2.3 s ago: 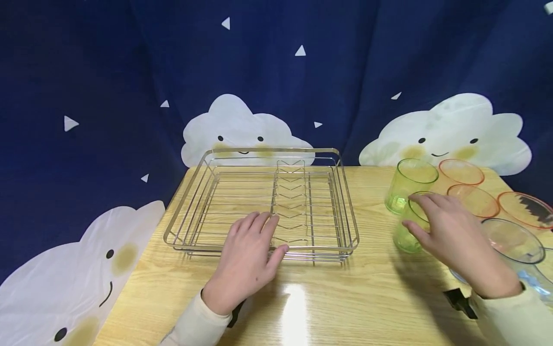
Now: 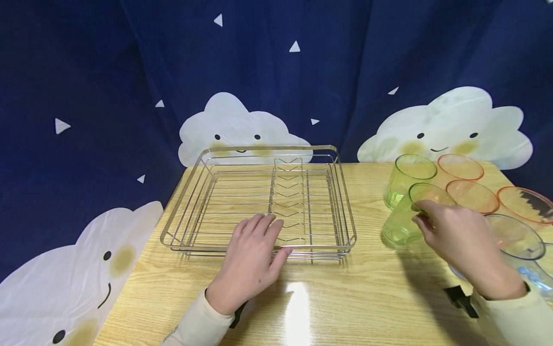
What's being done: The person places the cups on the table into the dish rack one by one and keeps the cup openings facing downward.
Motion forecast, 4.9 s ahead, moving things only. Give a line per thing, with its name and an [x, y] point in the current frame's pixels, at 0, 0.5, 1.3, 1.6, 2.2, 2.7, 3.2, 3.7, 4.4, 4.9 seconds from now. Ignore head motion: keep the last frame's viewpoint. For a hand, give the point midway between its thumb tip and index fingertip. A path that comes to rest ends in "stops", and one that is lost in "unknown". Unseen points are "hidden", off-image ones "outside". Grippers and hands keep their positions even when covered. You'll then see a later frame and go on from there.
green translucent plastic cup: [415, 215] [412, 209] [392, 199] [389, 198] [380, 202] [364, 208] [348, 214] [339, 223] [334, 217] [337, 218]
left hand: [289, 234] [290, 235] [287, 231] [287, 231] [291, 231] [295, 232] [300, 235] stops
right hand: [417, 215] [417, 209] [418, 204] [416, 204] [405, 211] [390, 218] [376, 229] [375, 238] stops

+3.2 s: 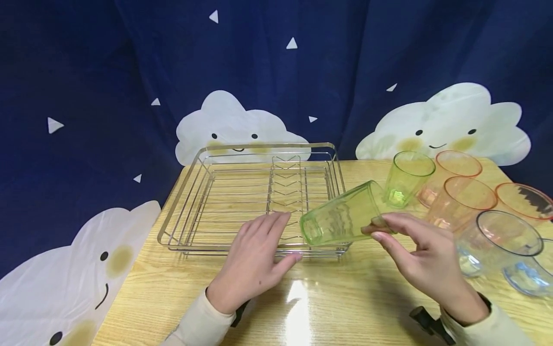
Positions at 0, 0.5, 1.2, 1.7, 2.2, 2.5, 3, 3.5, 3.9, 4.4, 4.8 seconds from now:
green translucent plastic cup: [344, 215] [334, 221] [332, 220] [331, 220] [329, 219] [328, 216] [331, 214] [330, 216] [328, 217] [312, 212] [288, 197]
left hand: [298, 233] [298, 233] [298, 233] [299, 232] [296, 231] [293, 228] [295, 227] [296, 229] [295, 228] [283, 223] [262, 207]
right hand: [374, 227] [373, 237] [370, 237] [370, 239] [368, 233] [365, 228] [366, 229] [364, 232] [363, 232] [364, 224] [363, 227]

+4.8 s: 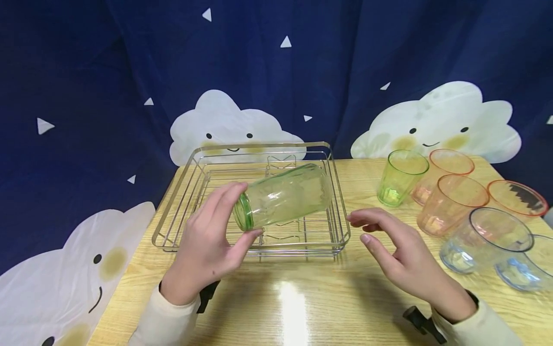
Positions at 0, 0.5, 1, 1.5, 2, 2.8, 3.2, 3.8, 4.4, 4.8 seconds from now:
green translucent plastic cup: [283, 197] [259, 176] [252, 167] [235, 161] [228, 163] [223, 163] [219, 163] [218, 165] stops
left hand: [257, 208] [239, 179] [231, 171] [221, 160] [216, 157] [213, 152] [210, 149] stops
right hand: [358, 226] [362, 225] [367, 222] [369, 223] [369, 226] [371, 226] [370, 229] [371, 233] stops

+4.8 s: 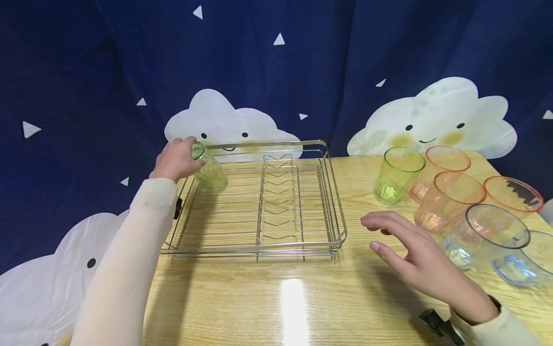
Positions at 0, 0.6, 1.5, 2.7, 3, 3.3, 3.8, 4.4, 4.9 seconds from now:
green translucent plastic cup: [208, 166] [208, 168] [208, 167] [197, 170] stops
left hand: [202, 150] [203, 149] [201, 147] [245, 160] [262, 175] [274, 184] [283, 196] [281, 200] [282, 203]
right hand: [367, 234] [365, 235] [367, 238] [371, 224] [372, 219] [375, 209] [380, 192] [386, 179] [388, 176]

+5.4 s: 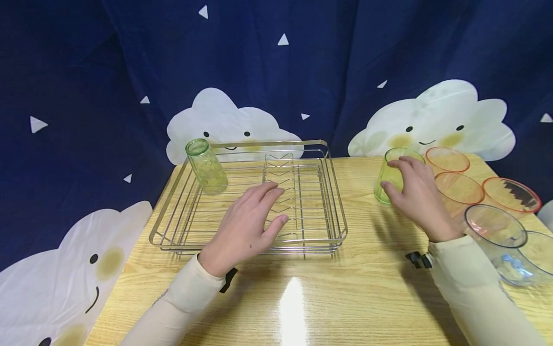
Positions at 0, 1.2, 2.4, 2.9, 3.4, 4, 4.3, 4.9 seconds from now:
right hand: [389, 172] [394, 172] [391, 179] [388, 182] [388, 185] [391, 184] [391, 183] [397, 183]

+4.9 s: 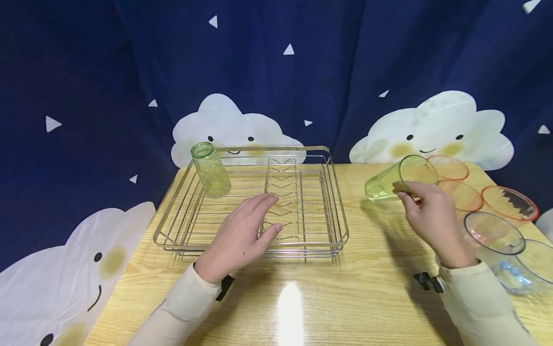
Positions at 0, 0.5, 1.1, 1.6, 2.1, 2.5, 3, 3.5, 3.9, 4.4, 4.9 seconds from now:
green translucent plastic cup: [401, 179] [405, 179] [405, 180] [397, 182] [392, 184] [382, 188] [372, 191] [361, 197] [353, 200] [345, 205] [337, 209]
right hand: [398, 188] [404, 190] [404, 194] [398, 197] [395, 198] [388, 204] [380, 209] [372, 217] [367, 218] [362, 224] [356, 227]

